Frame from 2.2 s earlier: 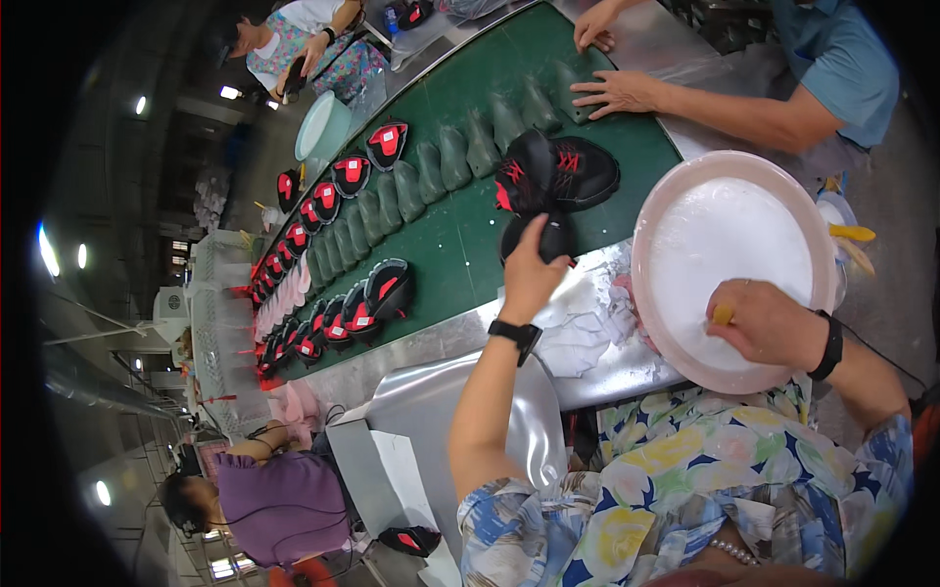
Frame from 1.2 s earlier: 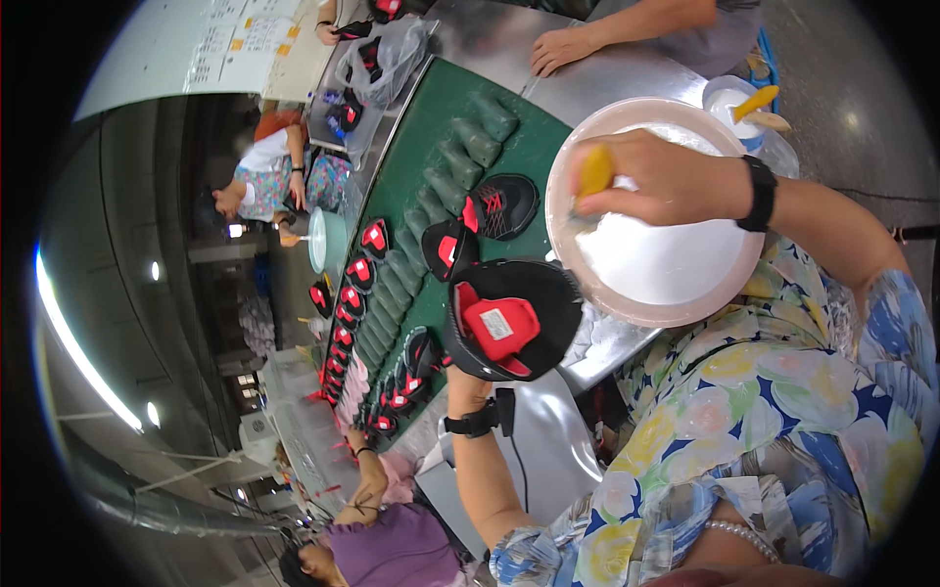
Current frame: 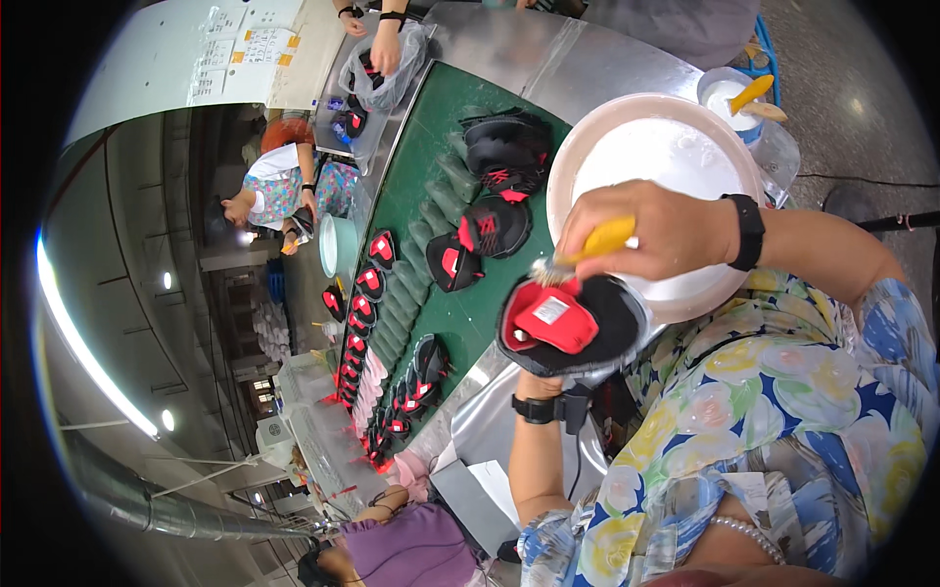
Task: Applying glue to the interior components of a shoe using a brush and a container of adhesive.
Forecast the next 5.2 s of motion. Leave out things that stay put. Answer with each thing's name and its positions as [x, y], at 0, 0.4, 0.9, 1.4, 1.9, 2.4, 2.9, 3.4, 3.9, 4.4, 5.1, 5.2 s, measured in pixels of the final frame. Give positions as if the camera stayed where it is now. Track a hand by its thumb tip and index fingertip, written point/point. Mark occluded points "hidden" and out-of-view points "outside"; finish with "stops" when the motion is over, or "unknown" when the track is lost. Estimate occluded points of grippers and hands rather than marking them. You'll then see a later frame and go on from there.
yellow-handled glue brush: [587, 249] [574, 249] [595, 241] [570, 239] [495, 227] [597, 143] [633, 154] [661, 162] [675, 221] [675, 221] [629, 159] [630, 182]
black and red shoe upper: [573, 323] [592, 329] [557, 321] [560, 295] [573, 319] [435, 353] stops
black and red shoe upper: [452, 261] [452, 261] [452, 261] [452, 261] [452, 261] [452, 261] [424, 289] [470, 443] [485, 461] stops
black and red shoe upper: [496, 226] [496, 226] [496, 226] [496, 226] [496, 226] [496, 226] [471, 256] [503, 444] [528, 479] stops
black and red shoe upper: [511, 167] [511, 167] [511, 167] [511, 167] [511, 167] [511, 167] [511, 167] [511, 167] [536, 237] [531, 247] [548, 261] [548, 266]
left hand: [542, 312]/[544, 280] [573, 320]/[567, 288] [530, 315]/[510, 285] [539, 290]/[521, 266] [595, 300]/[552, 250] [446, 358]/[432, 359] [499, 244]/[464, 238] [470, 417]/[443, 382] [534, 258]/[507, 232] [531, 290]/[529, 265] [548, 289]/[516, 263] [541, 295]/[504, 280]
right hand: [588, 278]/[583, 256] [574, 272]/[581, 253] [600, 267]/[601, 243] [557, 260]/[547, 242] [493, 238]/[467, 233] [597, 151]/[585, 146] [638, 154]/[628, 149] [663, 170]/[656, 162] [679, 241]/[675, 228] [680, 237]/[680, 218] [618, 176]/[643, 164] [621, 196]/[639, 190]

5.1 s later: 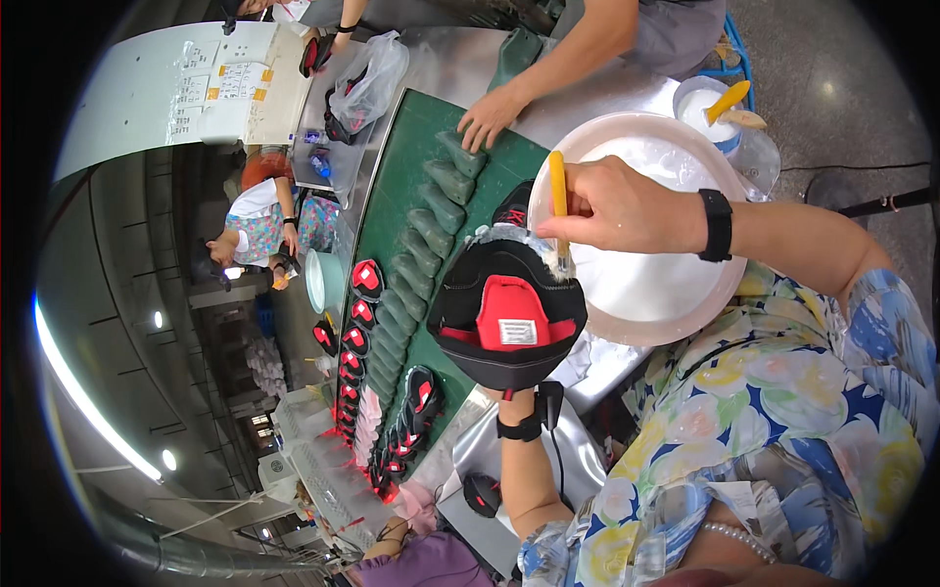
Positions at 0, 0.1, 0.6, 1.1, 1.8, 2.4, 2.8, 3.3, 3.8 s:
yellow-handled glue brush: [560, 213] [565, 234] [573, 257] [560, 296] [559, 264] [572, 251] [594, 295] [616, 203] [649, 200]
black and red shoe upper: [507, 308] [508, 312] [542, 346] [564, 343] [575, 342] [558, 330] [520, 310] [450, 361] [438, 371]
left hand: [512, 332]/[480, 311] [507, 338]/[471, 327] [500, 331]/[520, 308] [550, 338]/[564, 309] [528, 330]/[539, 299] [505, 319]/[506, 289] [497, 314]/[488, 295] [447, 375]/[441, 369] [444, 371]/[427, 367]
right hand: [548, 233]/[576, 214] [555, 250]/[577, 238] [577, 285]/[568, 264] [568, 303]/[559, 291] [567, 290]/[565, 269] [584, 273]/[579, 251] [597, 313]/[590, 296] [620, 206]/[612, 196] [650, 208]/[649, 202]

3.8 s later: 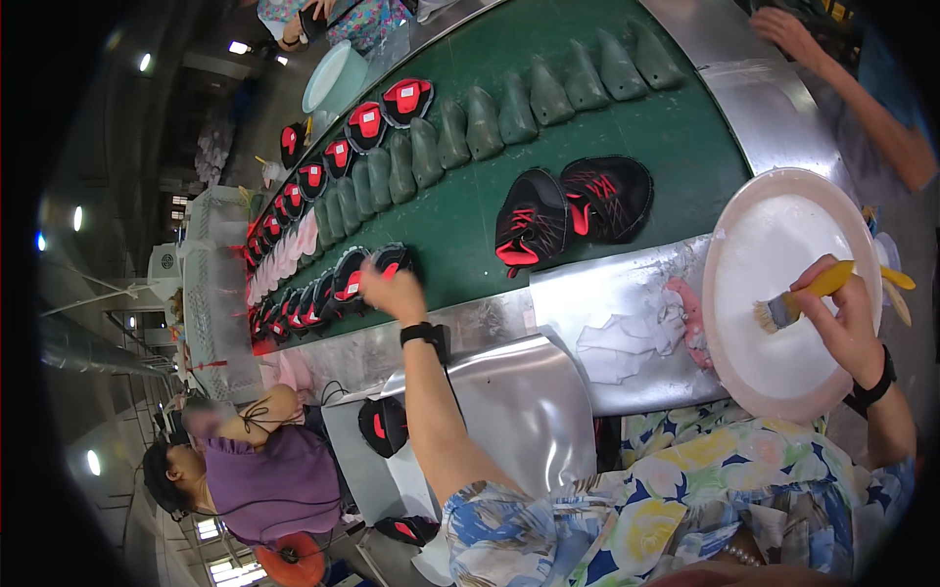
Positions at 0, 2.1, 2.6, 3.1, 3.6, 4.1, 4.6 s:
yellow-handled glue brush: [803, 295] [796, 283] [812, 307] [832, 318] [823, 285] stops
black and red shoe upper: [391, 269] [363, 282] [363, 282] [363, 282] [363, 282] [363, 282] hidden
black and red shoe upper: [532, 220] [673, 359] [659, 346] [639, 317] [443, 241] [397, 244] [373, 257]
black and red shoe upper: [607, 198] [607, 198] [607, 198] [607, 198] [607, 198] [607, 198] [549, 196]
left hand: [400, 275]/[383, 260] [681, 346]/[677, 298] [667, 333]/[662, 282] [665, 317]/[657, 263] [436, 268]/[418, 251] [388, 263]/[374, 253] [503, 208]/[505, 185]
right hand: [799, 302]/[801, 296] [786, 319]/[793, 291] [804, 334]/[811, 312] [819, 347]/[824, 321] [825, 287]/[825, 278] [814, 295]/[816, 286] [814, 306]/[821, 297]

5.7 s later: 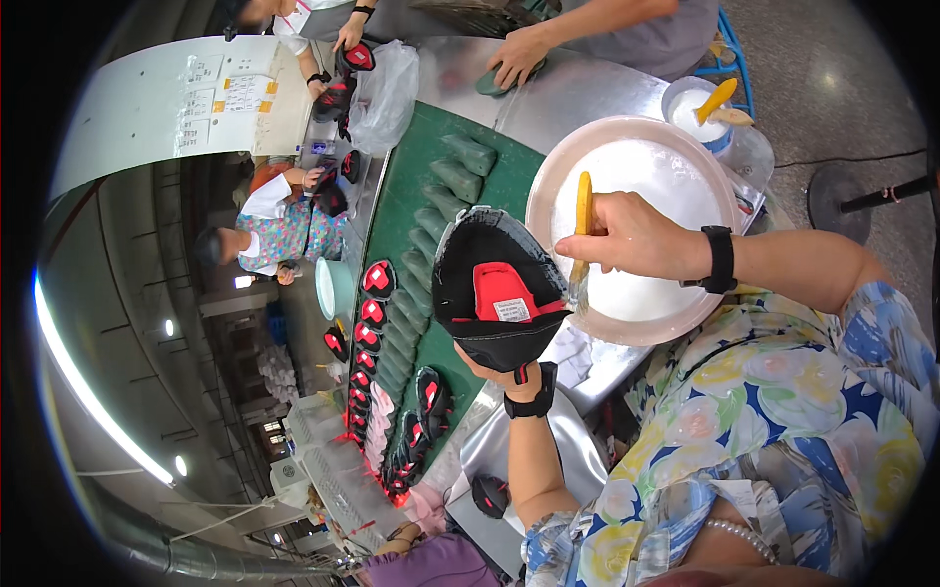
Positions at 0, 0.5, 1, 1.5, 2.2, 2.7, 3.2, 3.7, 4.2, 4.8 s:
yellow-handled glue brush: [580, 238] [565, 335] [558, 245] [578, 255] [613, 218] [636, 233] [626, 248] [636, 184] [537, 181] [585, 205]
black and red shoe upper: [499, 289] [575, 353] [579, 330] [555, 328] [437, 362] [426, 372] stops
black and red shoe upper: hidden hidden hidden [510, 291] [510, 291] [510, 291] [548, 326] [503, 323] [522, 294] [499, 272]
left hand: [495, 327]/[452, 315] [541, 319]/[571, 298] [526, 338]/[545, 308] [510, 332]/[507, 299] [441, 375]/[437, 370] [480, 324]/[456, 316] [573, 363]/[560, 347] [491, 329]/[473, 311] [524, 316]/[478, 293] [485, 306]/[448, 297]
right hand: [562, 247]/[580, 246] [575, 340]/[561, 336] [569, 273]/[571, 255] [583, 278]/[581, 255] [614, 217]/[610, 211] [637, 251]/[639, 241] [629, 275]/[634, 259] [634, 204]/[638, 186] [533, 207]/[549, 180] [567, 227]/[580, 217]

